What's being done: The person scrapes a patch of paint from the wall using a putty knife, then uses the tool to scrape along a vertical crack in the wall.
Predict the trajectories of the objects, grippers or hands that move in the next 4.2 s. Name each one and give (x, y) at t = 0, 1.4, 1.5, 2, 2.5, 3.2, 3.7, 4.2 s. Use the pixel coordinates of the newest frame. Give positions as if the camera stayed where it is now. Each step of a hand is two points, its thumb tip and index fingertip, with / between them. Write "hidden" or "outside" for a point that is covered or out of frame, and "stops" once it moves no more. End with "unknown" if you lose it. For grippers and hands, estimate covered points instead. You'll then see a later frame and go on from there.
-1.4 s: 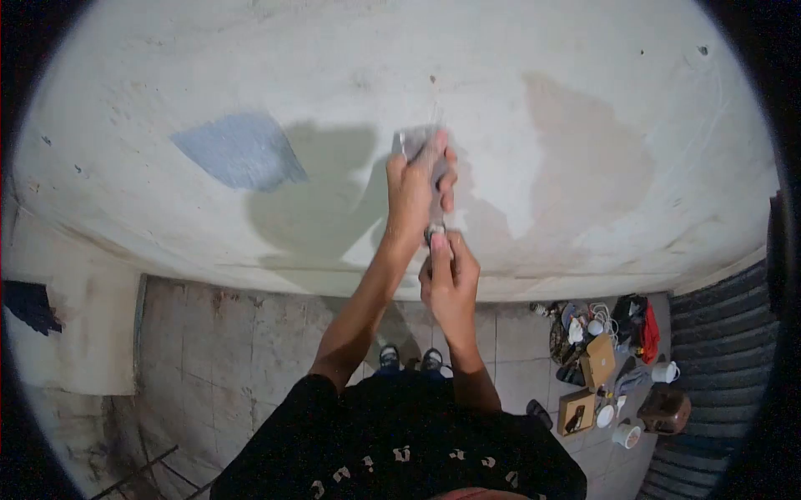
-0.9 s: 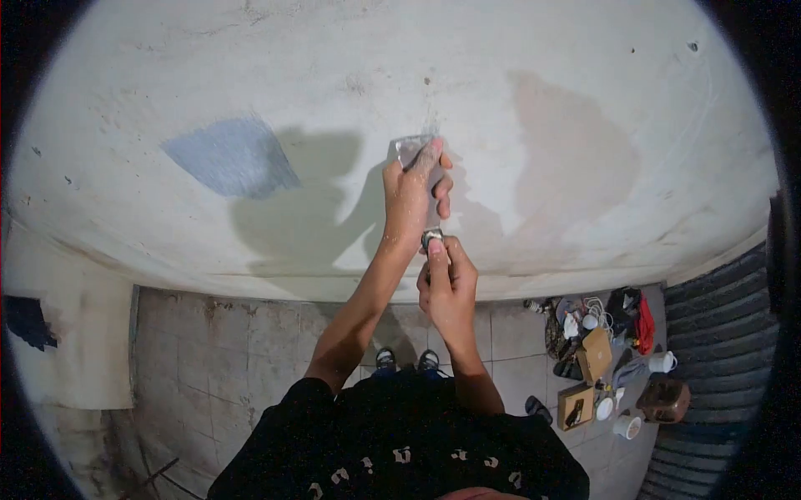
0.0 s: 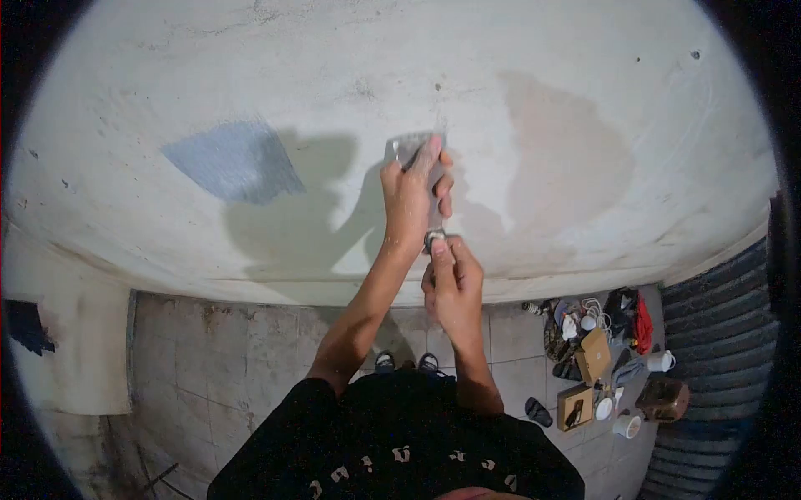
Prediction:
metal putty knife with dark handle: (433, 212) (450, 347) (432, 326) (406, 309) (425, 253) (441, 242) stops
left hand: (437, 137)/(444, 166) (302, 375)/(307, 377) (311, 348)/(316, 350) (326, 334)/(330, 337) (400, 219)/(414, 214) (420, 180)/(440, 194) (427, 177)/(444, 193) (430, 171)/(443, 193)
right hand: (435, 242)/(425, 256) (447, 355)/(453, 360) (434, 337)/(439, 338) (409, 333)/(417, 323) (428, 286)/(439, 262) (456, 280)/(451, 246) (459, 271)/(444, 242) (459, 270)/(444, 241)

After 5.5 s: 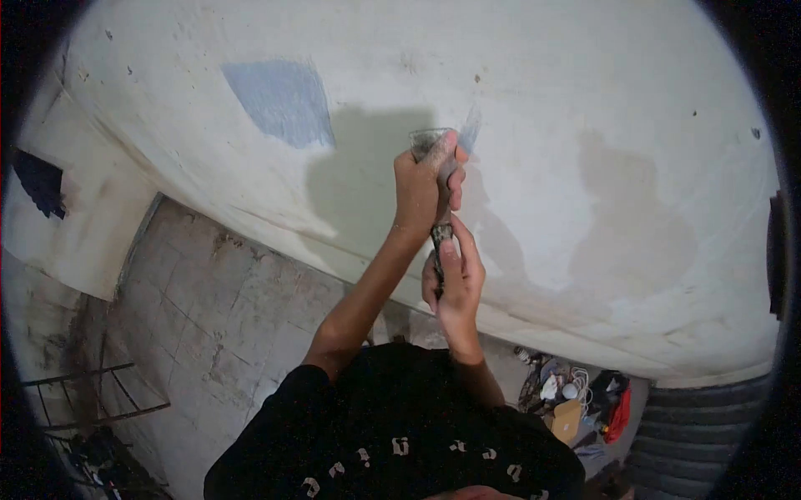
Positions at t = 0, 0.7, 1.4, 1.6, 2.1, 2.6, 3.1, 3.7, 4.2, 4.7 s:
metal putty knife with dark handle: (443, 209) (432, 224) (426, 209) (429, 212) (432, 222) (431, 220) (440, 218) (443, 222) (451, 222) (453, 221)
right hand: (448, 245)/(444, 221) (432, 250)/(427, 231) (424, 244)/(423, 225) (426, 244)/(426, 226) (430, 247)/(430, 229) (425, 251)/(429, 230) (435, 244)/(437, 227) (441, 250)/(441, 231) (448, 250)/(448, 232) (447, 249)/(449, 231)

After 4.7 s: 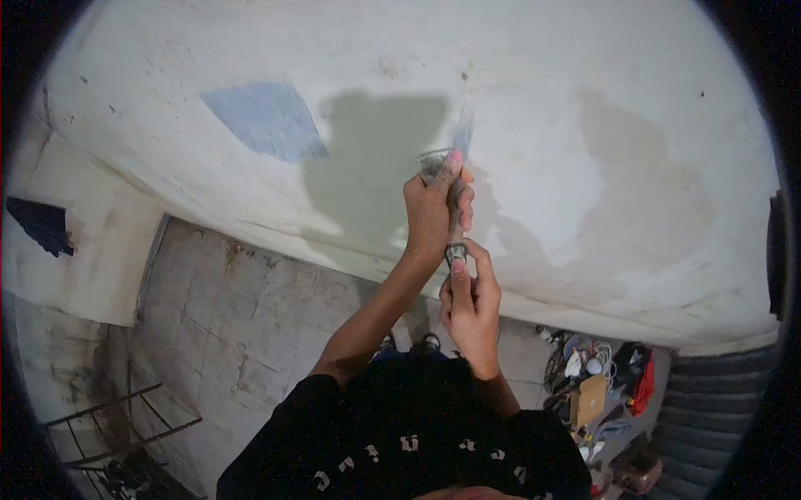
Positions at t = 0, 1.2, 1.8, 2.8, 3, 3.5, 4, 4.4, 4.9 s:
metal putty knife with dark handle: (456, 229) (463, 228) (462, 223) (478, 226) (473, 227) (445, 244) (464, 240) (454, 241) (449, 241)
left hand: (455, 145)/(463, 173) (436, 173)/(461, 181) (452, 140)/(475, 163) (456, 142)/(472, 168) (461, 149)/(476, 174) (436, 179)/(449, 198) (427, 187)/(454, 193) (438, 181)/(462, 190) (438, 181)/(455, 191)
right hand: (452, 258)/(453, 237) (472, 274)/(469, 253) (470, 269)/(473, 231) (491, 263)/(485, 224) (490, 266)/(486, 230) (454, 277)/(457, 244) (474, 271)/(468, 244) (465, 269)/(456, 245) (458, 267)/(443, 255)

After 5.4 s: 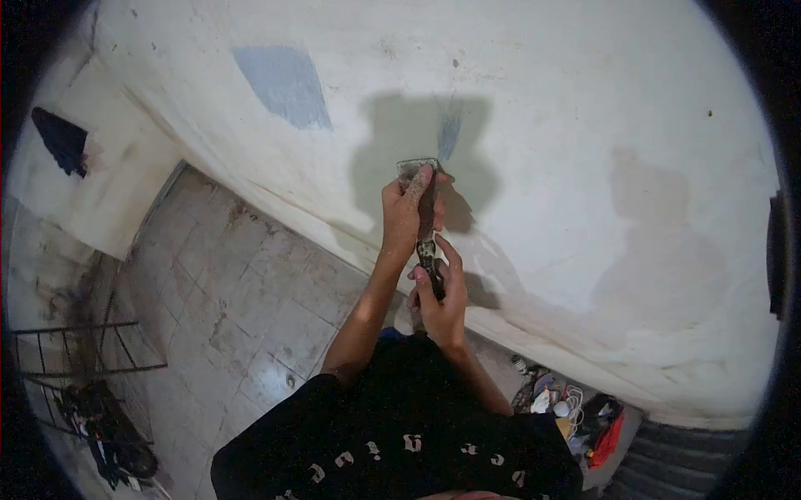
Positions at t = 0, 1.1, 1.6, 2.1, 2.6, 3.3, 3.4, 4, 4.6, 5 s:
right hand: (422, 268)/(432, 242) (414, 262)/(431, 241) (409, 265)/(426, 244) (411, 263)/(428, 243) (408, 263)/(427, 242) (410, 261)/(427, 240) (408, 260)/(426, 236) (410, 268)/(427, 248) (405, 256)/(425, 234) (406, 262)/(424, 241)

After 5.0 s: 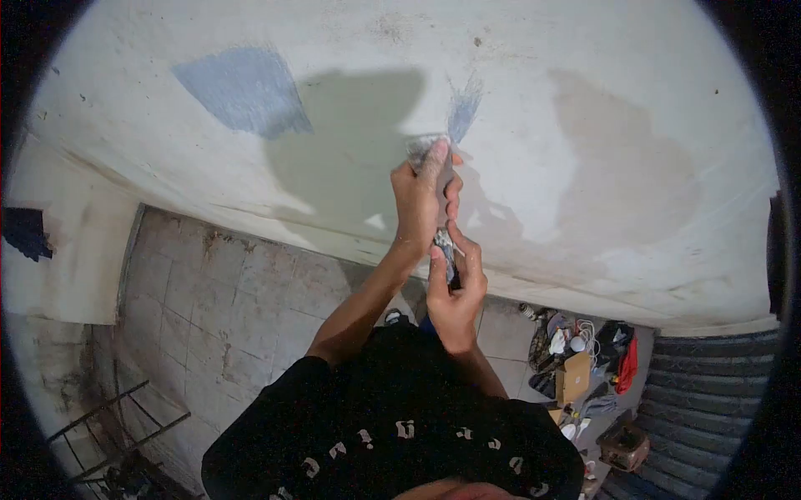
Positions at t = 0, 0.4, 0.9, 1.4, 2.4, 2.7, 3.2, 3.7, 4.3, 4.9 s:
metal putty knife with dark handle: (442, 215) (442, 223) (447, 211) (444, 226) (449, 222) (451, 207) (454, 206) (469, 201) (393, 230) (384, 239)
left hand: (441, 141)/(455, 165) (441, 142)/(454, 166) (445, 136)/(457, 159) (442, 142)/(456, 168) (441, 136)/(456, 159) (440, 133)/(457, 158) (443, 123)/(460, 148) (403, 176)/(421, 171) (355, 216)/(377, 217) (350, 202)/(388, 199)
right hand: (436, 255)/(448, 229) (437, 256)/(448, 230) (437, 241)/(451, 217) (439, 260)/(452, 233) (447, 251)/(456, 223) (449, 248)/(459, 223) (449, 240)/(462, 212) (473, 248)/(470, 230) (417, 260)/(411, 268) (406, 267)/(397, 249)

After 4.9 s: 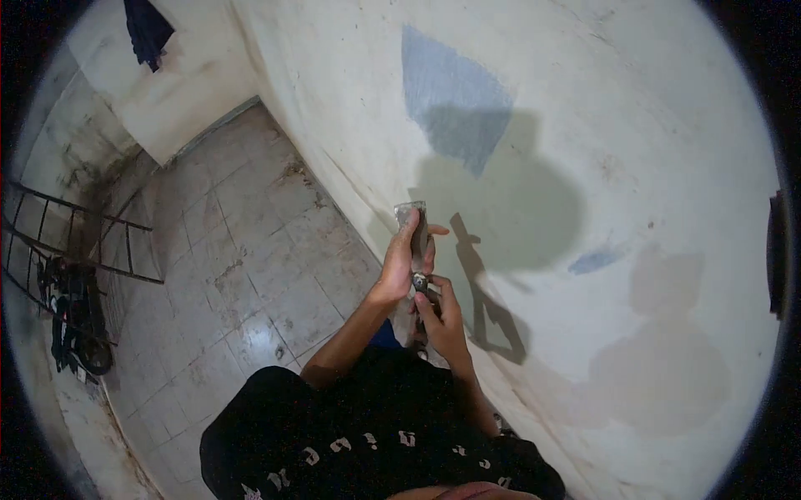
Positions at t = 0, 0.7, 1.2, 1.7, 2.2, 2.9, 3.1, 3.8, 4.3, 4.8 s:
metal putty knife with dark handle: (419, 260) (441, 226) (409, 191) (398, 177) (385, 168) (376, 147) (372, 146) (367, 147) (359, 144) (359, 141)
left hand: (413, 210)/(446, 231) (449, 171)/(467, 186) (423, 136)/(433, 156) (415, 121)/(424, 143) (406, 114)/(413, 135) (396, 101)/(402, 120) (398, 102)/(402, 120) (389, 102)/(395, 122) (386, 106)/(389, 120) (386, 102)/(387, 120)
right hand: (420, 296)/(424, 278) (433, 252)/(447, 235) (400, 218)/(415, 199) (388, 202)/(404, 187) (374, 191)/(392, 175) (362, 173)/(380, 159) (358, 172)/(377, 159) (354, 171)/(373, 159) (345, 163)/(364, 153) (344, 160)/(364, 153)

